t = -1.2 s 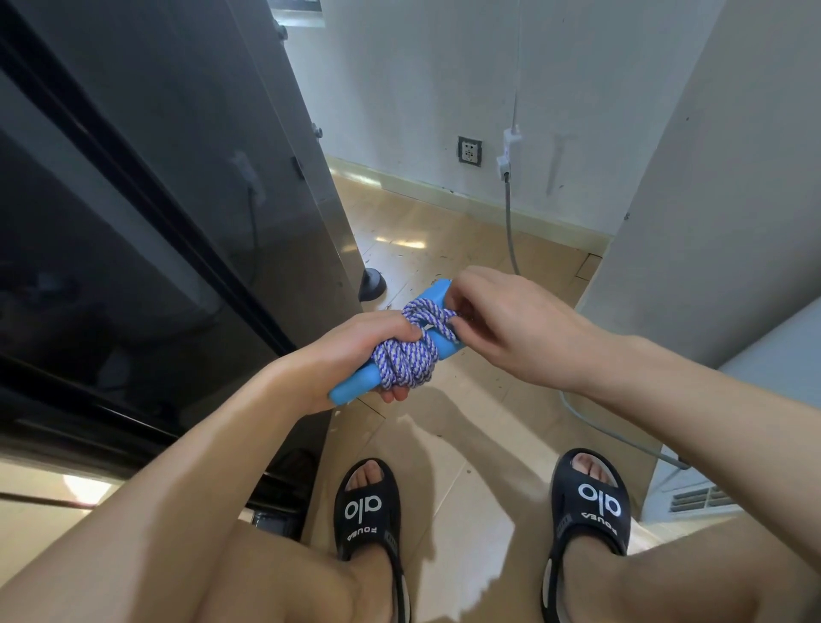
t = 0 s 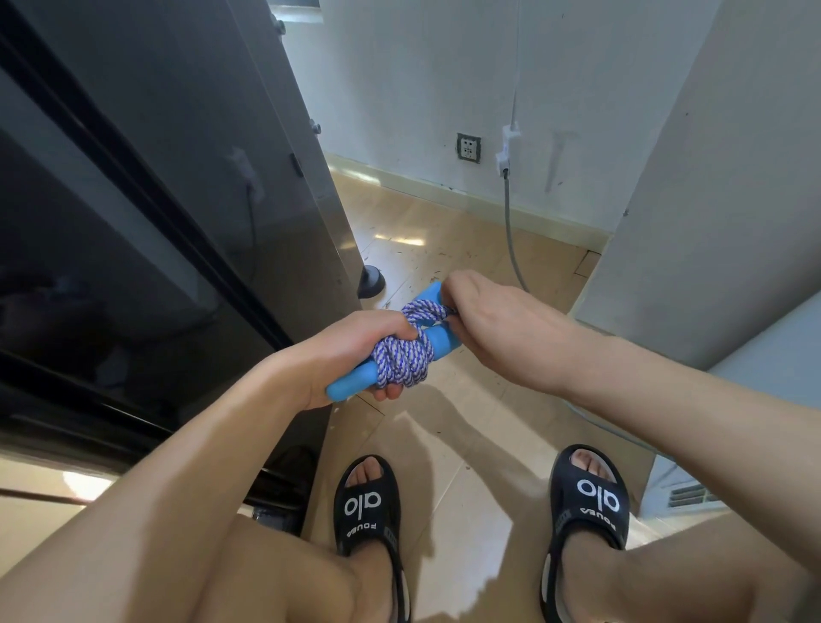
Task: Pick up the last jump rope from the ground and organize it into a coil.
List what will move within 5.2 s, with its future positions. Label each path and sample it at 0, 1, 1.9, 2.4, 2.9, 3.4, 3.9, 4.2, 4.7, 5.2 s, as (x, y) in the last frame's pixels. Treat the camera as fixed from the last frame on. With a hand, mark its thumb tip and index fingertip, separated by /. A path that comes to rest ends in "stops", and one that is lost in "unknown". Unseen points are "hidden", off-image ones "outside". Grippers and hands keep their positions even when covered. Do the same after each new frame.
purple-white jump rope with blue handles: (405, 351) (403, 348) (430, 396) (422, 366) (422, 347) (417, 338) (416, 346) (427, 340) (435, 349) (461, 347)
left hand: (414, 334)/(418, 354) (416, 331)/(422, 348) (448, 394)/(438, 401) (432, 360)/(427, 363) (447, 355)/(420, 339) (438, 343)/(414, 333) (430, 349)/(417, 336) (452, 341)/(429, 329) (443, 357)/(444, 346) (462, 362)/(444, 320)
right hand: (455, 315)/(460, 311) (454, 302)/(463, 301) (419, 321)/(434, 332) (438, 288)/(442, 297) (446, 298)/(445, 297) (441, 290)/(429, 292) (417, 290)/(392, 284) (458, 251)/(453, 234) (445, 262)/(436, 247) (436, 274)/(425, 263)

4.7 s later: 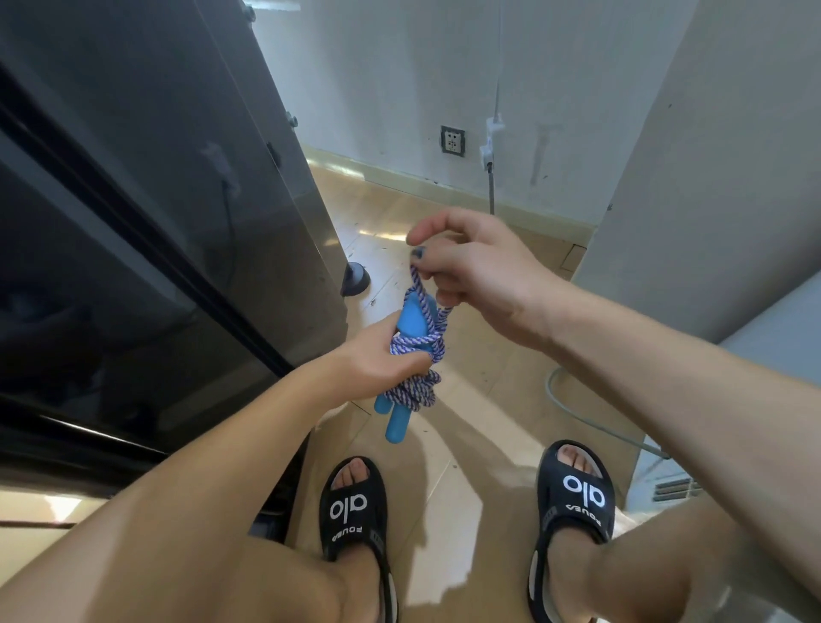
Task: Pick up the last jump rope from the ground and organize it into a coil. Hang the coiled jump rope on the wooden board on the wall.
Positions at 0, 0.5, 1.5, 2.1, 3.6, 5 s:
purple-white jump rope with blue handles: (414, 352) (442, 351) (452, 324) (468, 103) hidden outside
left hand: (424, 360)/(425, 349) (443, 365)/(425, 321) (426, 207)/(412, 202) (468, 15)/(463, 2) unknown
right hand: (422, 263)/(413, 247) (412, 275)/(400, 264) (453, 173)/(444, 121) outside unknown

